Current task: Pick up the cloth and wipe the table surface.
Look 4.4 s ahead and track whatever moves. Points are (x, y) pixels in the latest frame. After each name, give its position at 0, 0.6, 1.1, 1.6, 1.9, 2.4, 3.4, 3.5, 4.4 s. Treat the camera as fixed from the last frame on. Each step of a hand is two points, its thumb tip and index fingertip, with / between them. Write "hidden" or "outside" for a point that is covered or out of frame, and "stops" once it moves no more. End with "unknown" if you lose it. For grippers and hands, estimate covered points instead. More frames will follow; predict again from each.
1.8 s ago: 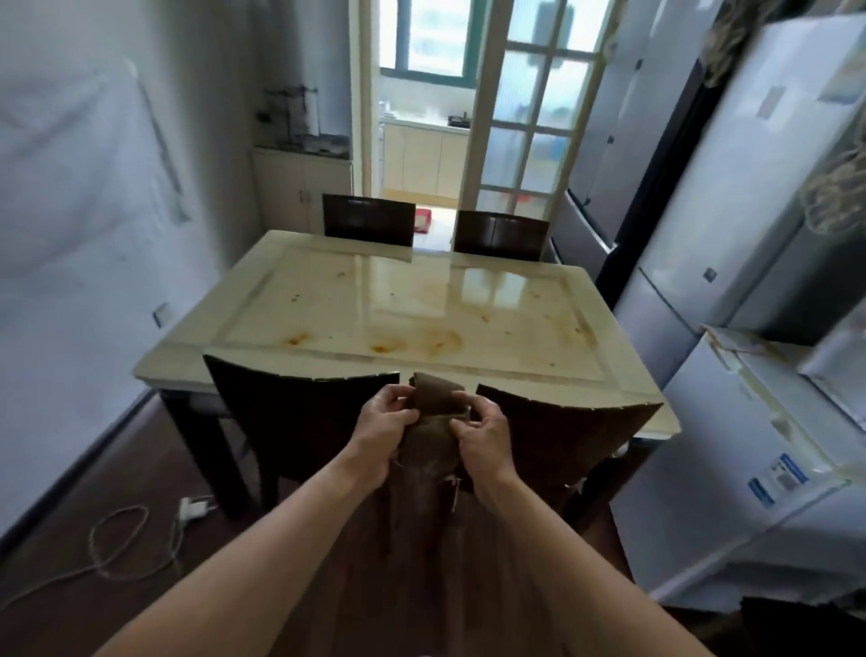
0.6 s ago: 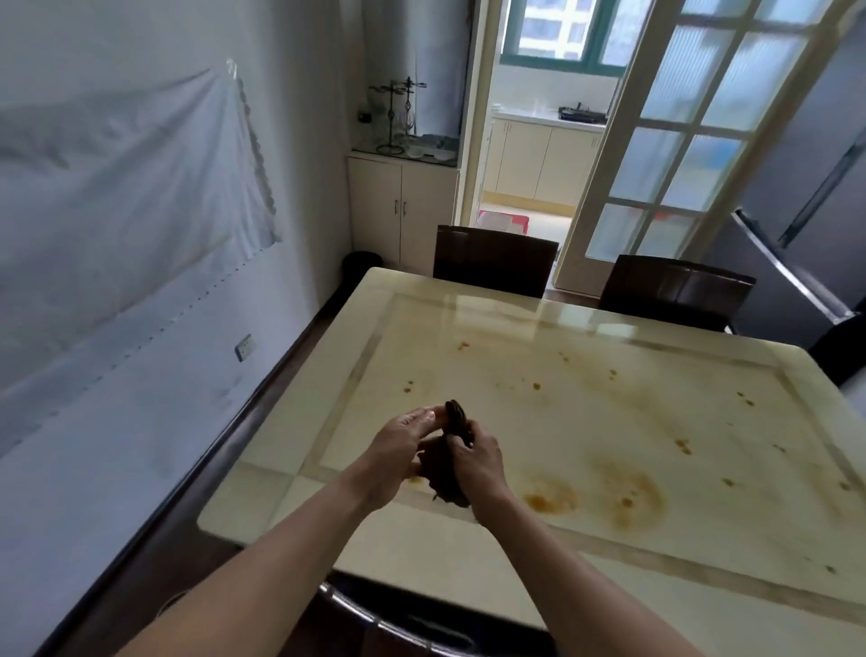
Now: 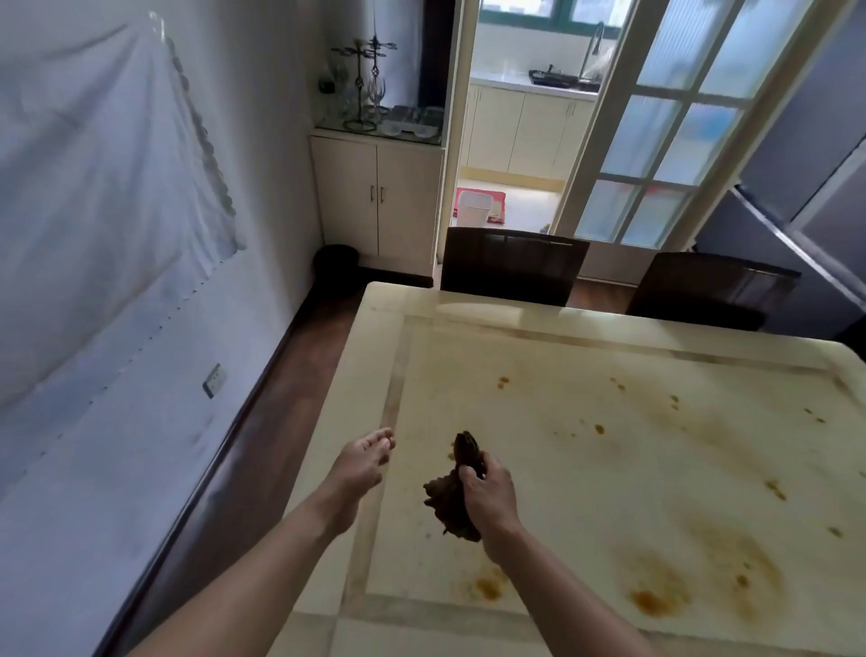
brown cleaning cloth: (456, 489) (415, 379) (408, 374) (403, 339) (398, 318) (377, 300) (380, 319) (374, 325) (442, 347)
left hand: (385, 441)/(393, 432) (373, 394)/(371, 383) (368, 364)/(366, 347) (368, 340)/(365, 324) (367, 336)/(366, 323) (367, 335)/(364, 318) (360, 337)/(351, 319) (359, 335)/(349, 320) (349, 356)/(338, 339)
right hand: (465, 469)/(456, 468) (416, 359)/(416, 358) (395, 374)/(401, 351) (391, 337)/(397, 319) (387, 317)/(393, 301) (365, 300)/(367, 286) (366, 321)/(369, 304) (361, 327)/(361, 310) (426, 347)/(438, 329)

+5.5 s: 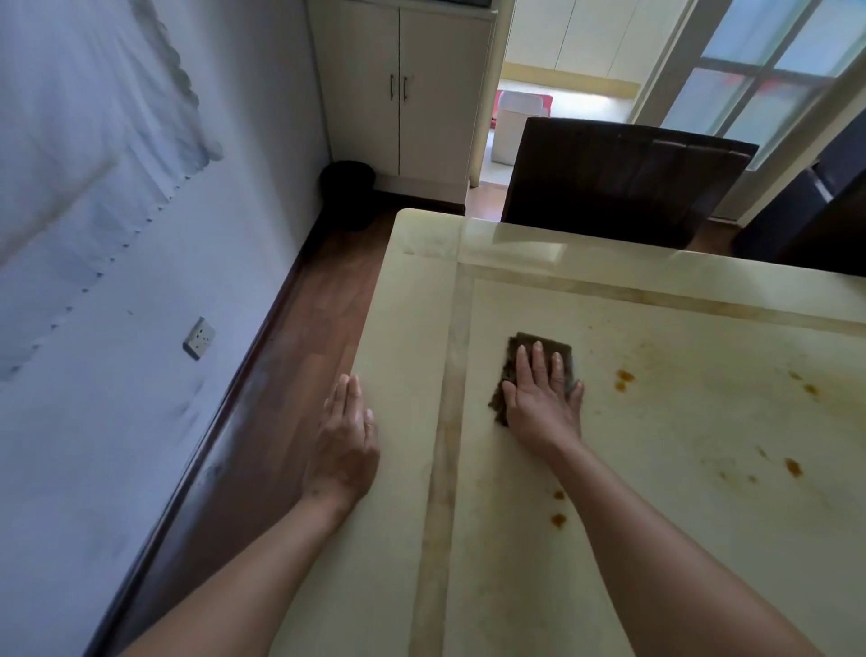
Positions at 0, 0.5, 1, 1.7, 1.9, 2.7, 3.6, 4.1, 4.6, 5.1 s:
brown cleaning cloth: (533, 378) (425, 407) (448, 456) (426, 505) (341, 569) (565, 638) outside outside outside outside
left hand: (367, 410)/(348, 372) (376, 506)/(316, 431) (361, 603)/(304, 485) outside/(280, 553) outside/(270, 595) outside/(274, 593) outside outside outside outside
right hand: (509, 381)/(525, 346) (394, 414)/(406, 370) (423, 463)/(432, 411) (396, 512)/(414, 451) (313, 597)/(320, 519) (533, 654)/(546, 578) outside outside outside outside

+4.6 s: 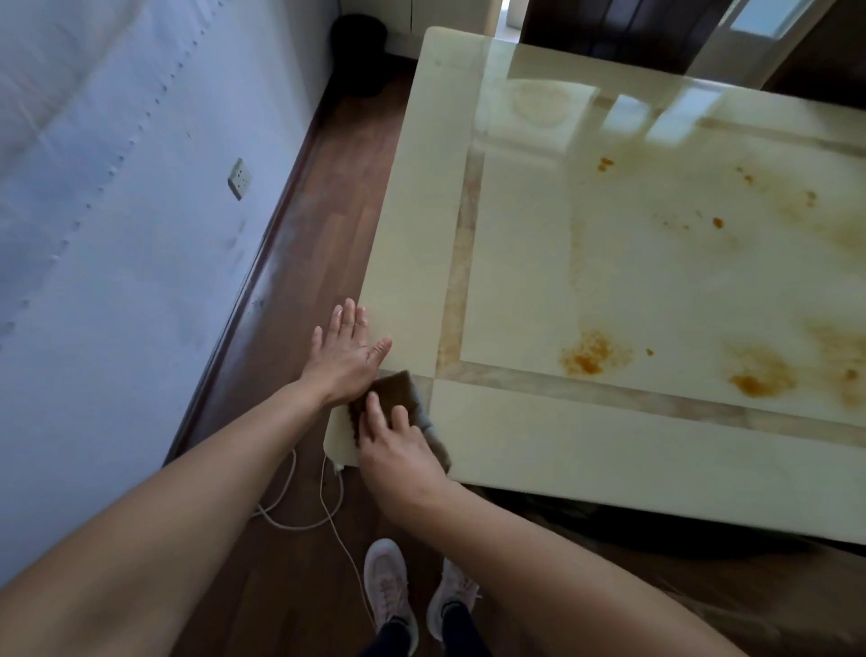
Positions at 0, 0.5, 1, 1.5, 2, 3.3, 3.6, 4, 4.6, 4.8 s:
brown cleaning cloth: (398, 423) (566, 440) (645, 442) (550, 367) (641, 352) (618, 280) (624, 276) (558, 247) (626, 219) (629, 215)
left hand: (387, 337)/(359, 304) (470, 369)/(451, 311) (493, 414)/(490, 317) (503, 376)/(505, 282) (499, 378)/(495, 287) (518, 312)/(513, 233) (516, 268)/(506, 191) (513, 272)/(502, 200) (513, 271)/(501, 199) (529, 241)/(519, 167)
right hand: (379, 454)/(369, 400) (572, 449)/(557, 409) (652, 465)/(624, 405) (555, 398)/(539, 374) (629, 366)/(627, 323) (602, 287)/(610, 254) (604, 277)/(621, 252) (540, 249)/(539, 220) (607, 221)/(618, 193) (613, 214)/(617, 192)

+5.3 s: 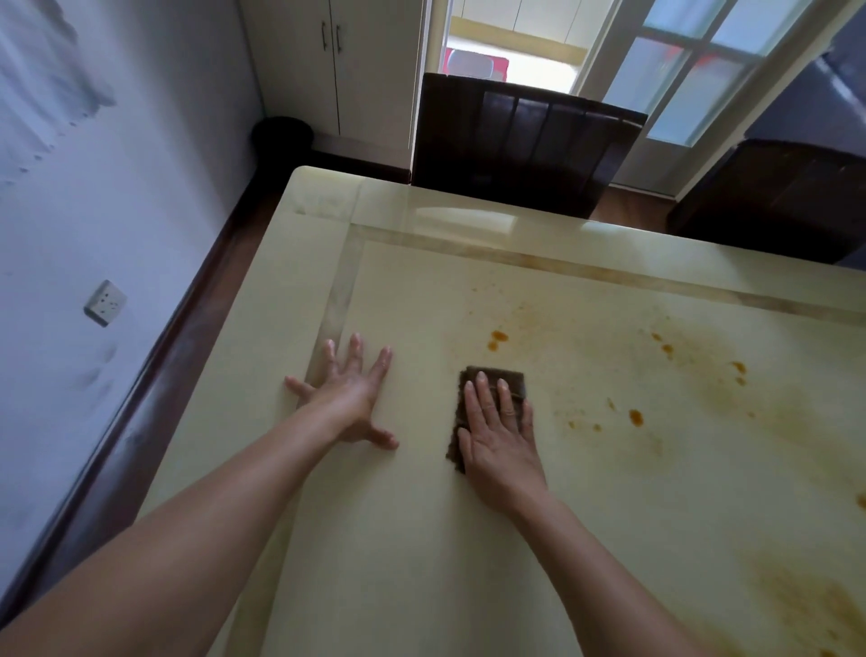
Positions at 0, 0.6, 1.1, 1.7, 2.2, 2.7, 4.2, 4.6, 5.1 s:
brown cleaning cloth: (489, 417) (483, 336) (531, 346) (500, 319) (485, 260) (534, 260) (542, 277) (518, 317) (607, 329)
left hand: (399, 444)/(387, 345) (398, 443)/(387, 345) (417, 406)/(405, 315) (437, 375)/(421, 291) (435, 375)/(422, 290) (443, 338)/(429, 262) (453, 341)/(439, 264) (492, 384)/(489, 302) (480, 410)/(479, 324)
right hand: (462, 421)/(473, 375) (463, 341)/(469, 305) (509, 349)/(522, 314) (479, 323)/(484, 287) (468, 262)/(472, 234) (514, 262)/(524, 238) (522, 279)/(531, 250) (500, 320)/(505, 286) (583, 329)/(601, 303)

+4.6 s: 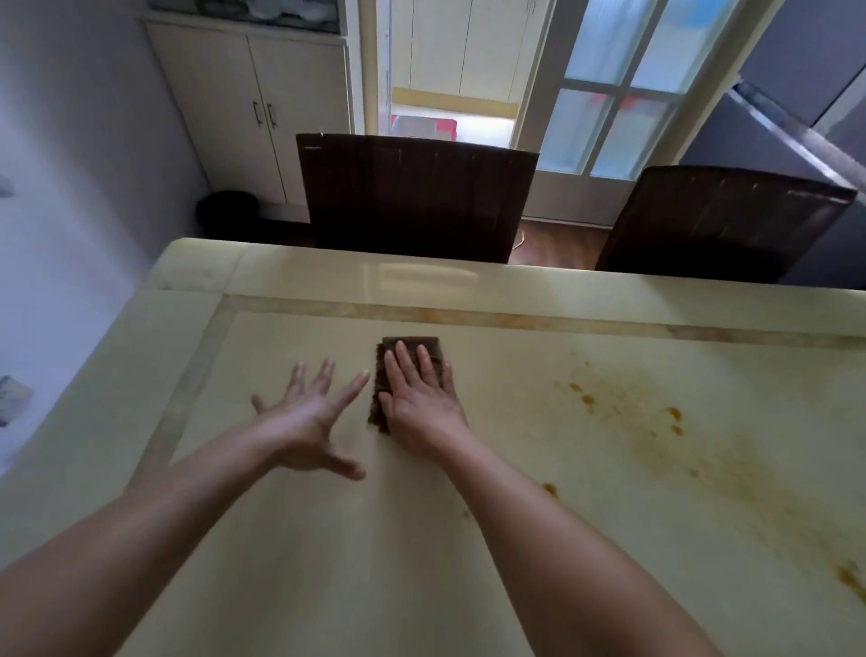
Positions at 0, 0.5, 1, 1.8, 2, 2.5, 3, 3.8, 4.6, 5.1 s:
brown cleaning cloth: (407, 382) (514, 384) (404, 484) (482, 559) (420, 638) outside outside outside outside outside
left hand: (364, 472)/(366, 369) (353, 506)/(359, 395) (355, 507)/(355, 398) (346, 634)/(358, 487) (349, 642)/(355, 490) outside/(355, 618) outside/(355, 620) outside outside outside
right hand: (382, 389)/(392, 347) (485, 388)/(506, 354) (371, 497)/(386, 438) (442, 569)/(467, 502) (379, 656)/(404, 568) outside/(543, 625) outside outside outside outside

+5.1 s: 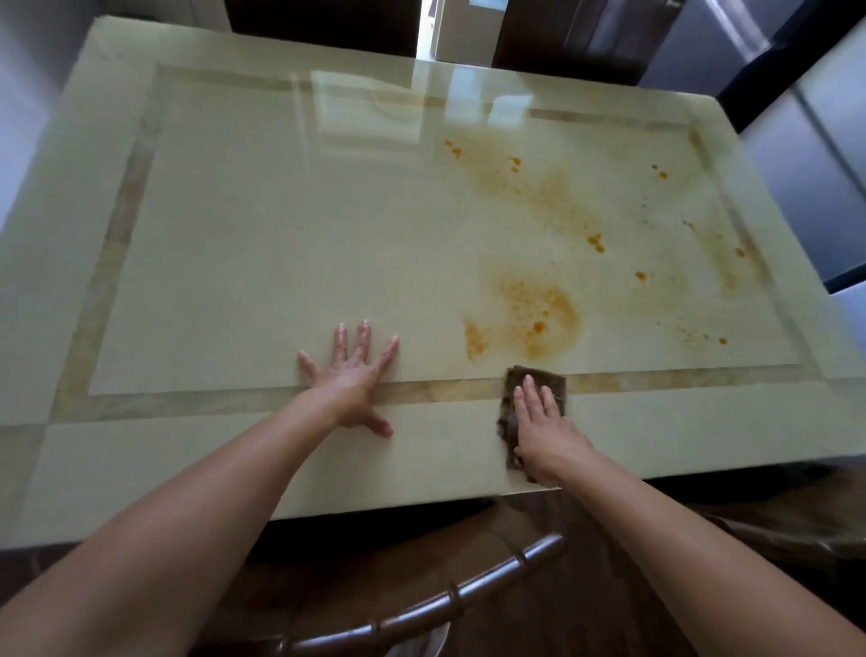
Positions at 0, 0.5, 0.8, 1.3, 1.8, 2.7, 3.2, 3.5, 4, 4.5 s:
brown cleaning cloth: (533, 416) (434, 379) (470, 351) (499, 346) (446, 284) (455, 254) (452, 207) (511, 208) (459, 202) (450, 154)
left hand: (392, 434)/(394, 336) (390, 432)/(395, 338) (388, 432)/(394, 336) (395, 421)/(394, 332) (418, 312)/(414, 231) (414, 304)/(394, 221) (413, 305)/(389, 223) (413, 286)/(390, 220) (420, 231)/(390, 165) (420, 232)/(391, 166)
right hand: (531, 439)/(521, 382) (441, 407)/(408, 364) (463, 367)/(453, 325) (491, 363)/(483, 319) (437, 298)/(430, 258) (440, 271)/(438, 229) (444, 219)/(436, 185) (499, 219)/(498, 187) (451, 217)/(442, 181) (446, 167)/(436, 134)

